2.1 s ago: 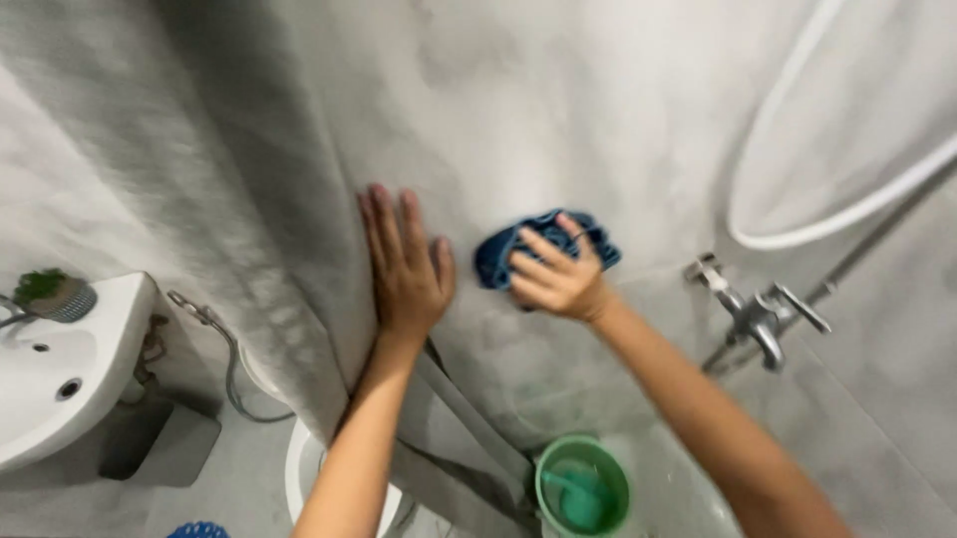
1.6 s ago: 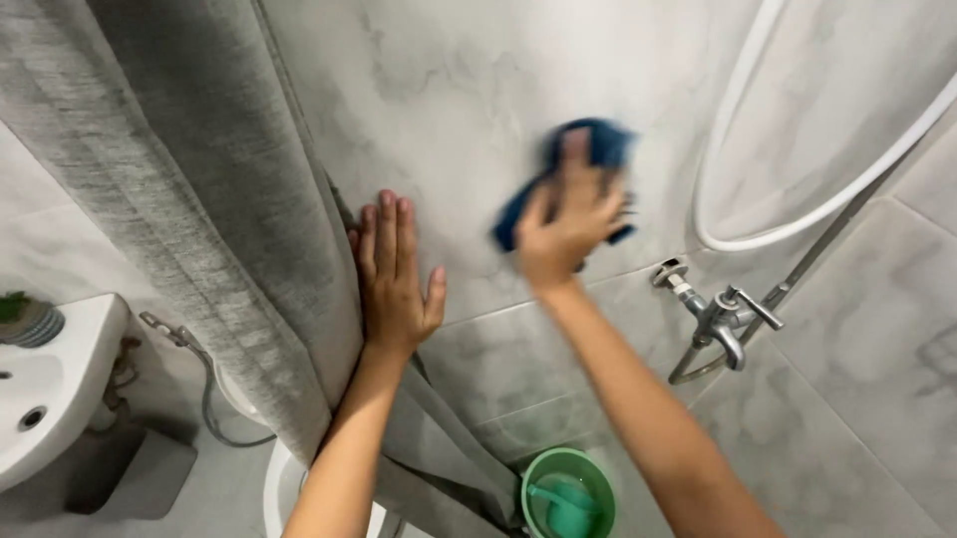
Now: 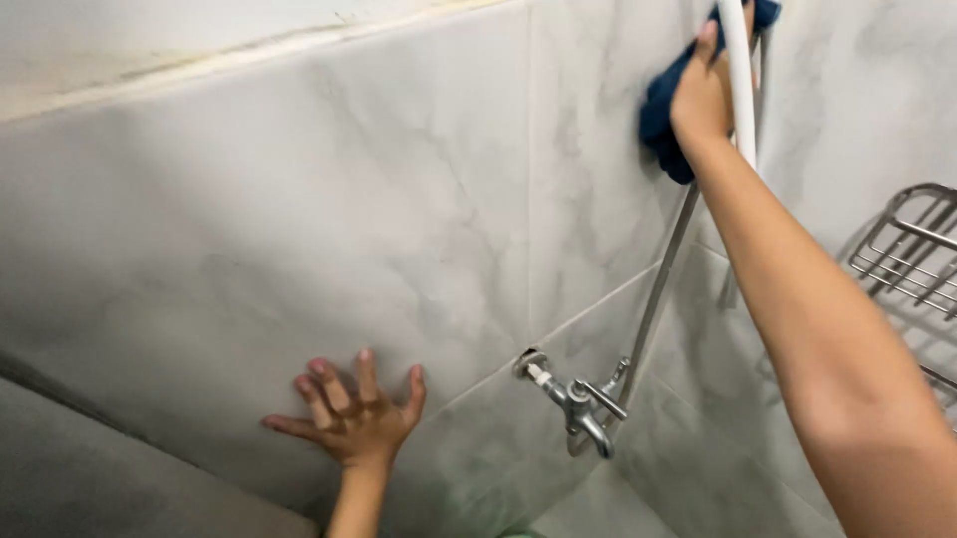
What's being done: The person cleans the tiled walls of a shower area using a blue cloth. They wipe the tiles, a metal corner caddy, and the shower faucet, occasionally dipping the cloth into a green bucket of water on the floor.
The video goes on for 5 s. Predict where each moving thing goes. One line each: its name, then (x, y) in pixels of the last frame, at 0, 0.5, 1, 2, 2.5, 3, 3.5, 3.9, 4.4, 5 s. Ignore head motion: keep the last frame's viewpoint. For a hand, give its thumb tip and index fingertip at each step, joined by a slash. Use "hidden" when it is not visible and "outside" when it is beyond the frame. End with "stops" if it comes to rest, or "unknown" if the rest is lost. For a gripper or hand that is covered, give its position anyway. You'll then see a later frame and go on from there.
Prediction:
blue cloth: (691, 93) (571, 88) (507, 232) (693, 95) (677, 205) (608, 306) (560, 347) (569, 324) (642, 345) (641, 368)
left hand: (412, 365)/(365, 350) (413, 364)/(368, 347) (408, 363)/(364, 343) (542, 215)/(523, 179) (539, 207)/(522, 175) (546, 224)/(530, 197) (524, 370)/(523, 335) (552, 407)/(533, 365) (599, 405)/(582, 372) (596, 404)/(580, 377)
right hand: (712, 26)/outside (561, 94)/(549, 25) (479, 239)/(461, 216) (710, 44)/(742, 11) (682, 183)/(699, 174) (630, 276)/(637, 283) (556, 337)/(581, 350) (566, 306)/(581, 309) (664, 339)/(649, 337) (620, 393)/(657, 359)

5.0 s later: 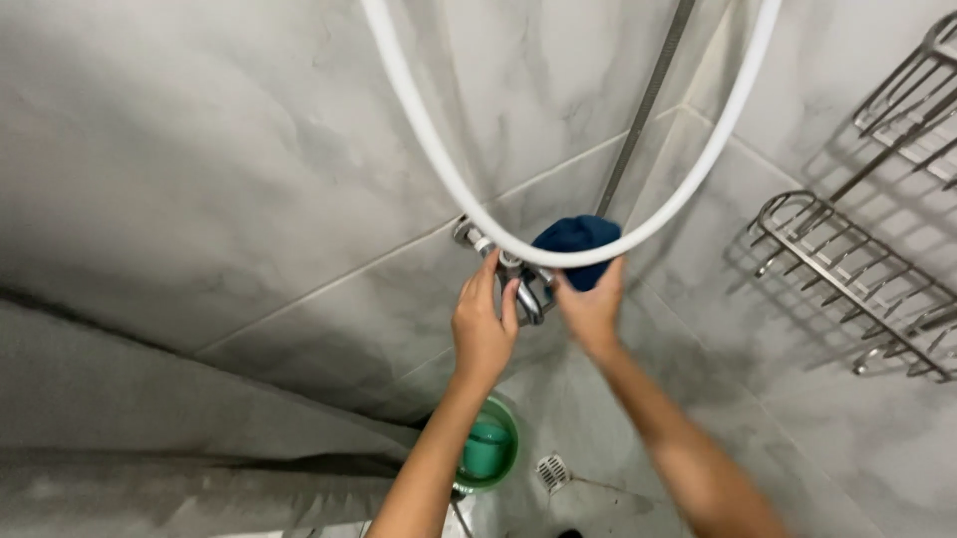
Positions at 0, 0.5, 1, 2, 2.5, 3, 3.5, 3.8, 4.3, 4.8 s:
blue cloth: (579, 247) (557, 323) (545, 347) (534, 333) (521, 315) (520, 340) (529, 324) (530, 358) (553, 336) (548, 354)
left hand: (514, 283)/(499, 252) (501, 291)/(484, 258) (495, 286)/(477, 257) (497, 296)/(484, 263) (492, 289)/(480, 259) (479, 289)/(491, 262) (479, 300)/(491, 261) (471, 306)/(488, 258) (470, 311)/(492, 261) (469, 317)/(486, 262)
right hand: (552, 273)/(598, 237) (552, 316)/(567, 299) (543, 345)/(541, 312) (517, 283)/(514, 276) (519, 291)/(525, 269) (511, 314)/(529, 284) (511, 319)/(494, 305) (533, 330)/(549, 322) (525, 319)/(543, 294) (519, 309)/(525, 290)

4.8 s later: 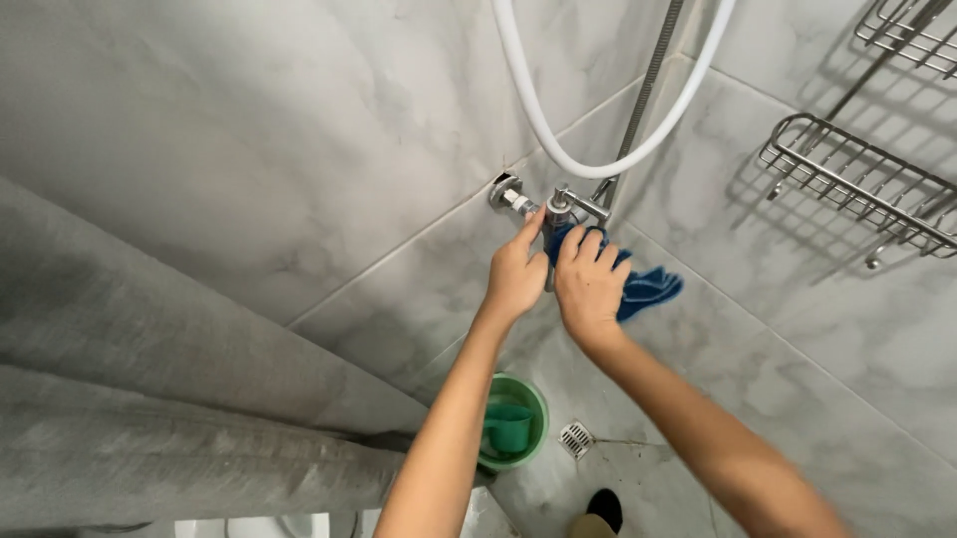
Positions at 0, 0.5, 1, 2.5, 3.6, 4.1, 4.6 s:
blue cloth: (616, 281) (567, 297) (570, 258) (568, 263) (549, 269) (546, 299) (534, 262)
left hand: (535, 259)/(544, 206) (512, 270)/(517, 228) (518, 296)/(528, 266) (547, 295)/(549, 282) (537, 293)/(535, 273) (521, 307)/(519, 285) (498, 275)/(491, 255)
right hand: (583, 243)/(585, 226) (581, 247)/(596, 259) (547, 256)/(538, 247) (563, 228)/(589, 226) (528, 194)/(579, 208) (539, 293)/(529, 255) (520, 193)/(529, 167)

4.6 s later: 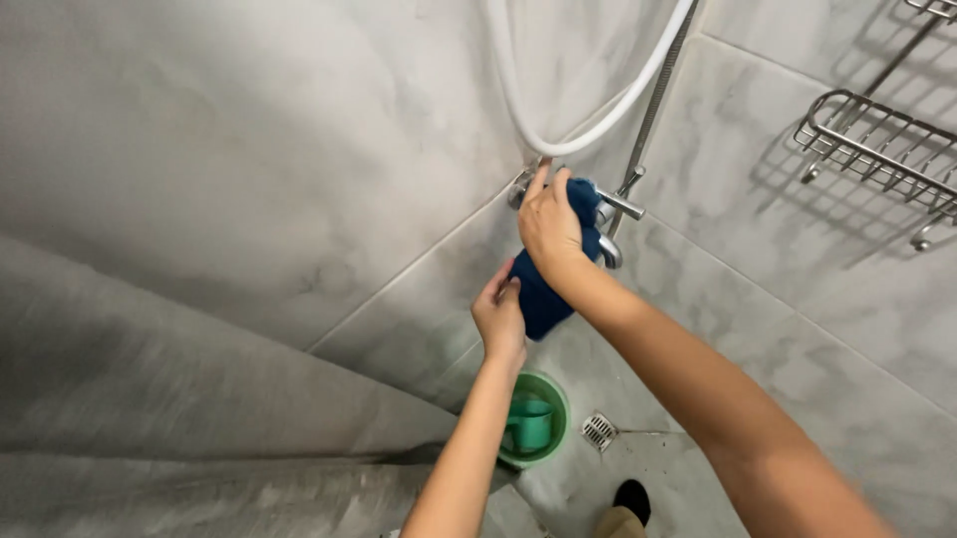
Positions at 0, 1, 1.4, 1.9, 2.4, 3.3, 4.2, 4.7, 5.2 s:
blue cloth: (556, 266) (571, 250) (571, 265) (556, 271) (550, 265) (571, 325) (600, 306) (666, 281) (621, 146)
left hand: (519, 280)/(510, 259) (541, 287)/(531, 270) (543, 285)/(537, 270) (532, 289)/(526, 271) (517, 280)/(509, 264) (544, 323)/(537, 303) (586, 307)/(577, 290) (677, 277)/(677, 261) (541, 284)/(549, 281)
right hand: (540, 194)/(548, 166) (537, 215)/(536, 207) (534, 200)/(544, 186) (519, 208)/(543, 176) (532, 235)/(530, 199) (585, 294)/(584, 282) (629, 280)/(637, 272) (688, 285)/(680, 271) (580, 177)/(595, 155)

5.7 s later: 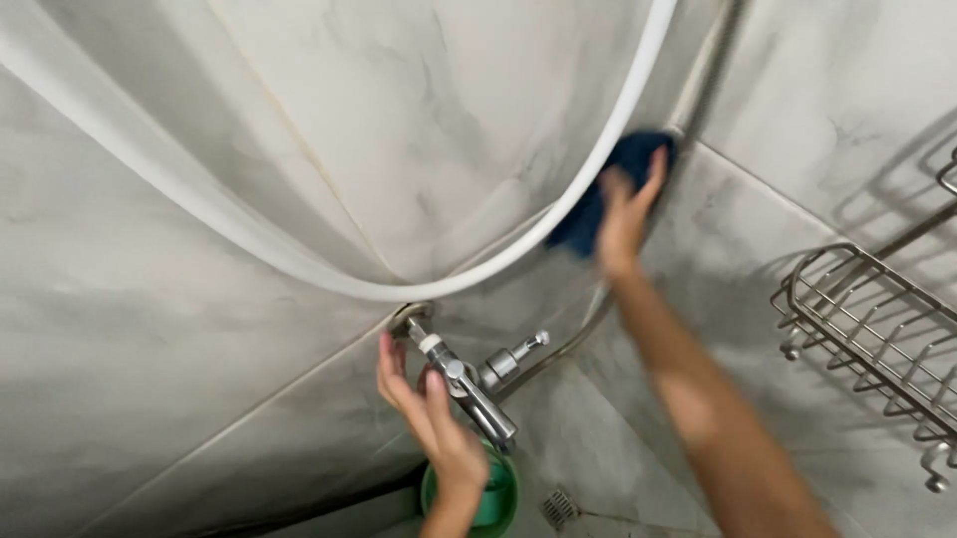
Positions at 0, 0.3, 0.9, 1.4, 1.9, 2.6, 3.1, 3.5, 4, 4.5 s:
blue cloth: (610, 191) (609, 186) (573, 214) (662, 286) outside (675, 111) (600, 271) (586, 248) (615, 230) (677, 169)
left hand: (432, 378)/(388, 337) (466, 379)/(499, 350) (474, 368)/(501, 362) (467, 373)/(498, 366) (461, 389)/(495, 369) (457, 399)/(490, 380) (459, 396)/(487, 367) (492, 372)/(515, 350) (545, 345)/(516, 289) (518, 357)/(498, 300)
right hand: (613, 178)/(660, 152) (622, 185)/(645, 166) (545, 225)/(575, 193) (672, 284)/(690, 262) outside (626, 151)/(662, 108) (602, 264)/(619, 257) (568, 250)/(605, 220) (615, 231)/(632, 210) (701, 135)/(727, 116)

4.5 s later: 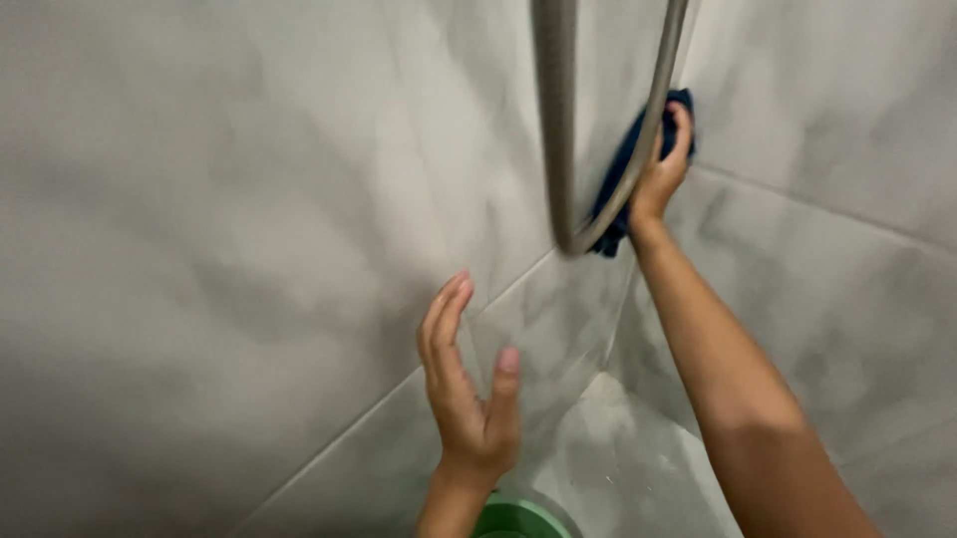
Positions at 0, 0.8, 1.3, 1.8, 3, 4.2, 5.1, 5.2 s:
blue cloth: (640, 167) (557, 250) (537, 286) (652, 224) (602, 315) (530, 415) (445, 479) (481, 411)
left hand: (507, 350)/(469, 286) (461, 365)/(451, 340) (475, 376)/(449, 329) (474, 351)/(451, 315) (485, 300)/(462, 269) (482, 360)/(483, 316) outside outside
right hand: (652, 127)/(671, 106) (542, 230)/(559, 207) (499, 292)/(538, 266) (642, 203)/(670, 182) (582, 334)/(609, 311) (564, 371)/(574, 376) (468, 532)/(448, 511) (455, 430)/(468, 431)

